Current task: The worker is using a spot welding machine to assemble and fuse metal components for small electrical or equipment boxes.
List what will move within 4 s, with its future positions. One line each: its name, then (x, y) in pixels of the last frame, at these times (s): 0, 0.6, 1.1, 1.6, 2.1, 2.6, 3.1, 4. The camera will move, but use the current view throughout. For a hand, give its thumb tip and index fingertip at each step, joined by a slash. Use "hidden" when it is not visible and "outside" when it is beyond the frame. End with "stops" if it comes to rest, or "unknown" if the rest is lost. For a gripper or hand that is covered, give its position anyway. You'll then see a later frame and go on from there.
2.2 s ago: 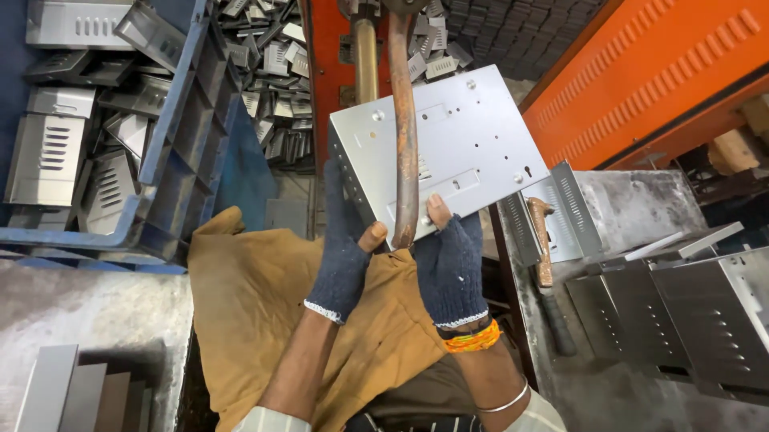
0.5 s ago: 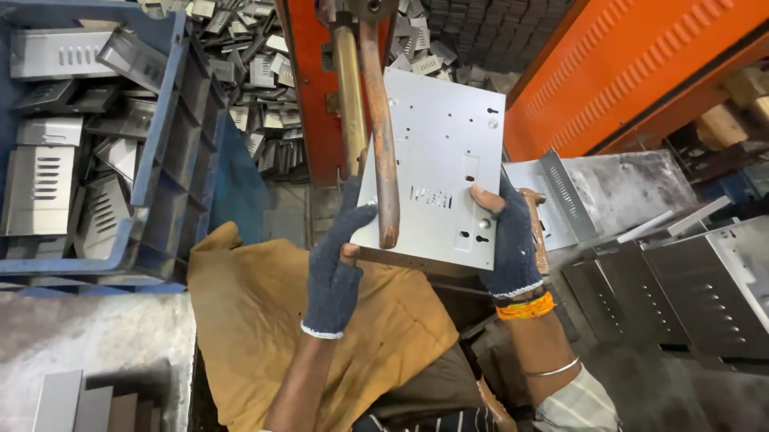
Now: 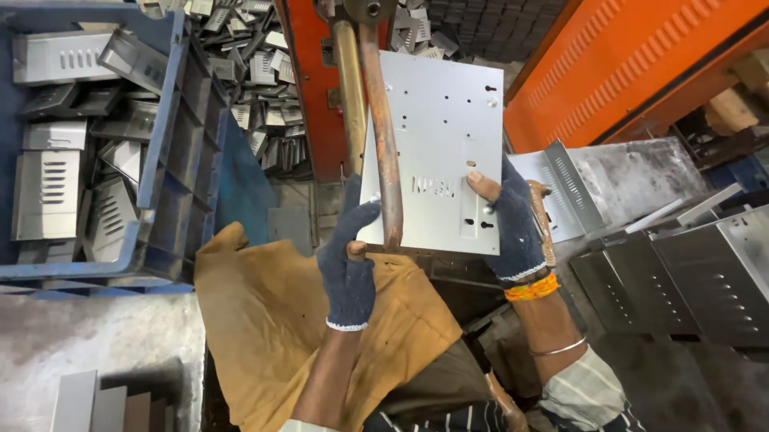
perforated sheet-metal housing: (433, 156) (419, 147) (400, 145) (380, 156) (342, 153) (429, 183) (417, 209) (451, 190)
left hand: (359, 237)/(374, 208) (413, 264)/(369, 201) (416, 240)/(345, 201) (341, 266)/(330, 239) (292, 263)/(285, 245) (382, 250)/(336, 219) (377, 235)/(350, 183) (386, 238)/(365, 171)
right hand: (473, 176)/(464, 141) (468, 151)/(448, 134) (446, 138)/(429, 117) (432, 165)/(422, 133) (399, 167)/(387, 142) (475, 194)/(459, 181) (414, 194)/(433, 218) (413, 198)/(439, 214)

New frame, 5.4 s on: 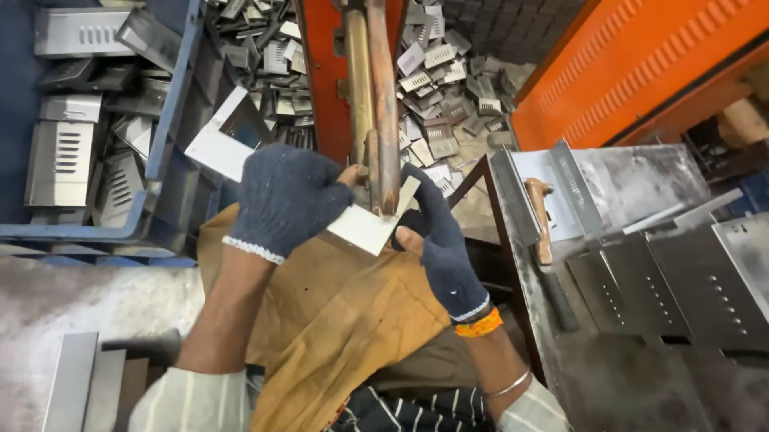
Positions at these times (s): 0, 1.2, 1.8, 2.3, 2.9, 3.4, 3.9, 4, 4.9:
perforated sheet-metal housing: (300, 186) (305, 136) (330, 251) (634, 271) outside (762, 249) hidden hidden hidden
perforated sheet-metal housing: (72, 384) (72, 384) (72, 384) (72, 384) (72, 384) (72, 384) outside (63, 404) (39, 173)
left hand: (357, 166)/(333, 185) (364, 156)/(344, 160) (375, 239)/(354, 254) (629, 368)/(651, 323) (560, 324)/(585, 301) (405, 269)/(414, 245) (127, 361)/(71, 345) (117, 386)/(51, 387) (24, 211)/outside
right hand: (399, 231)/(409, 171) (418, 177)/(416, 135) (408, 269)/(425, 197) (545, 264)/(539, 223) (620, 252)/(619, 234) (443, 252)/(454, 249) (221, 345)/(225, 333) (207, 357)/(211, 343) (188, 225)/(227, 201)

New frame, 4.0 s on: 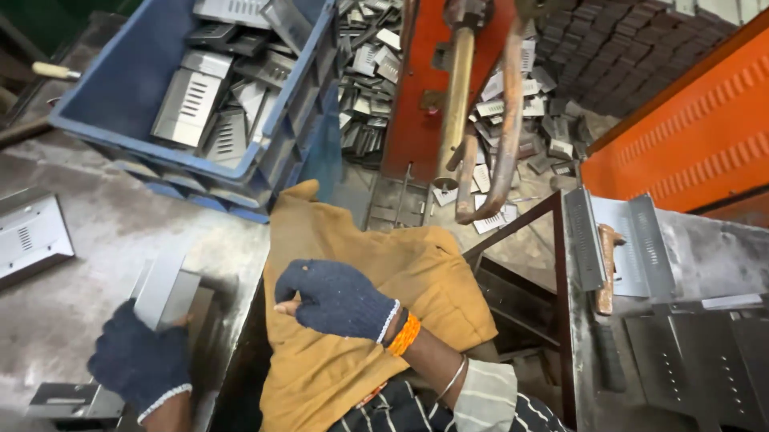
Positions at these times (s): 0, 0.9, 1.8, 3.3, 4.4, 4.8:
perforated sheet-metal housing: (156, 314) (272, 109) (309, 64) (329, 66) (319, 61) (318, 54)
louvered metal end panel: (187, 107) (187, 107) (187, 107) (187, 107) (239, 124) (227, 114)
louvered metal panel with flanges: (234, 8) (234, 8) (234, 8) (222, 19) (198, 52) (198, 52)
left hand: (184, 317)/(136, 300) (194, 142)/(169, 130) (234, 65)/(239, 37) (232, 60)/(239, 45) (258, 94)/(248, 73) (238, 81)/(226, 79)
right hand: (281, 311)/(286, 300) (301, 188)/(338, 176) (330, 152)/(355, 157) (343, 157)/(362, 157) (345, 152)/(370, 155) (343, 150)/(368, 150)

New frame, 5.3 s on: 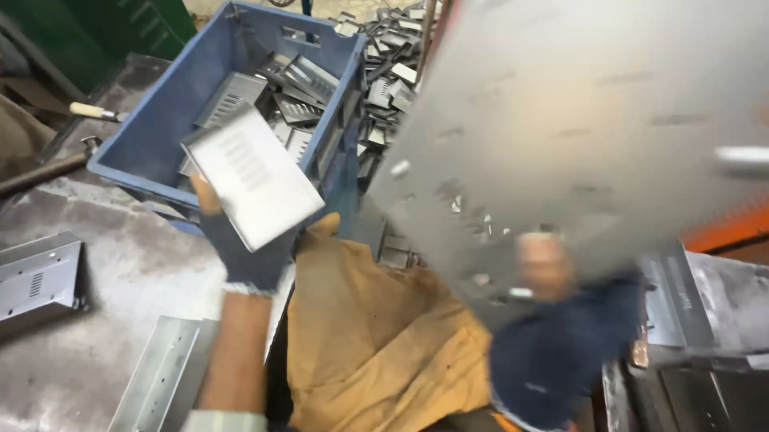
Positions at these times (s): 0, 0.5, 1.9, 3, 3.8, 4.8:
perforated sheet-metal housing: (577, 144) (709, 245) (572, 258) (581, 214) (591, 224) (597, 228)
louvered metal end panel: (252, 175) (434, 274) (480, 286) (489, 222) (477, 242) hidden
left hand: (204, 183)/(241, 150) (434, 264)/(468, 259) (527, 350)/(465, 252) (522, 302)/(470, 188) (464, 258)/(464, 209) (504, 280)/(515, 254)
right hand: (454, 260)/(487, 241) (641, 261)/(654, 235) (578, 317)/(574, 290) (560, 269)/(555, 253) (586, 284)/(585, 253) (623, 268)/(612, 242)

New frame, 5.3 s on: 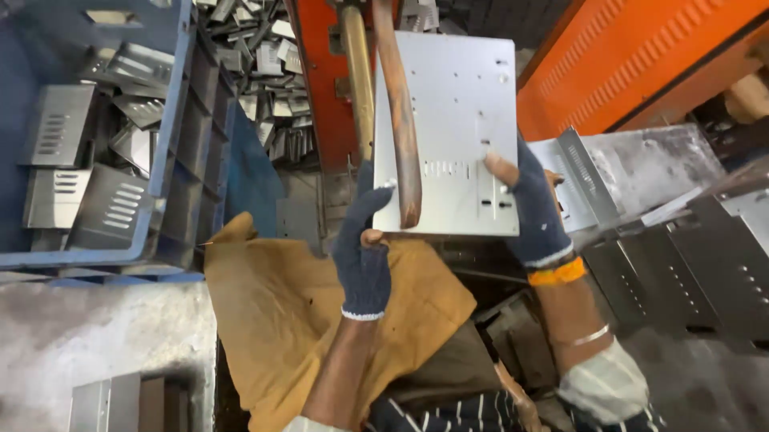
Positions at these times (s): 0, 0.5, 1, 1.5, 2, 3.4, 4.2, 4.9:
perforated sheet-metal housing: (446, 134) (415, 114) (410, 127) (357, 144) (358, 134) (393, 191) (393, 194) (405, 239)
louvered metal end panel: hidden hidden hidden hidden hidden (353, 241) (363, 236) (365, 222)
left hand: (374, 232)/(382, 196) (433, 224)/(380, 184) (405, 234)/(348, 180) (341, 252)/(298, 198) (328, 240)/(299, 205) (382, 231)/(343, 232) (388, 226)/(346, 222) (371, 217)/(344, 170)
right hand: (489, 157)/(477, 120) (466, 122)/(449, 106) (458, 135)/(442, 114) (413, 158)/(405, 131) (415, 151)/(406, 134) (534, 403)/(522, 375) outside (423, 205)/(419, 197)

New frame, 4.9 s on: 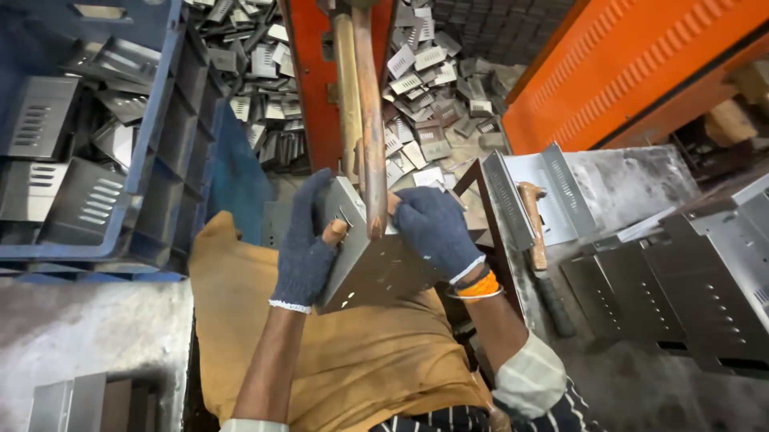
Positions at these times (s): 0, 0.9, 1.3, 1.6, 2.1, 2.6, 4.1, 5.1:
perforated sheet-metal housing: (379, 246) (446, 186) (439, 180) (441, 189) (381, 312) (297, 203) (312, 174) outside
louvered metal end panel: (340, 228) hidden hidden hidden (399, 318) hidden hidden hidden
left hand: (346, 223)/(323, 175) (375, 240)/(346, 166) (373, 227)/(346, 166) (336, 211)/(342, 162) (255, 311)/(291, 290) (341, 181)/(315, 192) (343, 157)/(324, 165) (676, 416)/(701, 402)
right hand: (398, 214)/(395, 205) (394, 200)/(419, 210) (393, 203)/(404, 204) (395, 203)/(398, 204) (462, 282)/(452, 286) (397, 255)/(404, 191) (406, 223)/(417, 155) outside

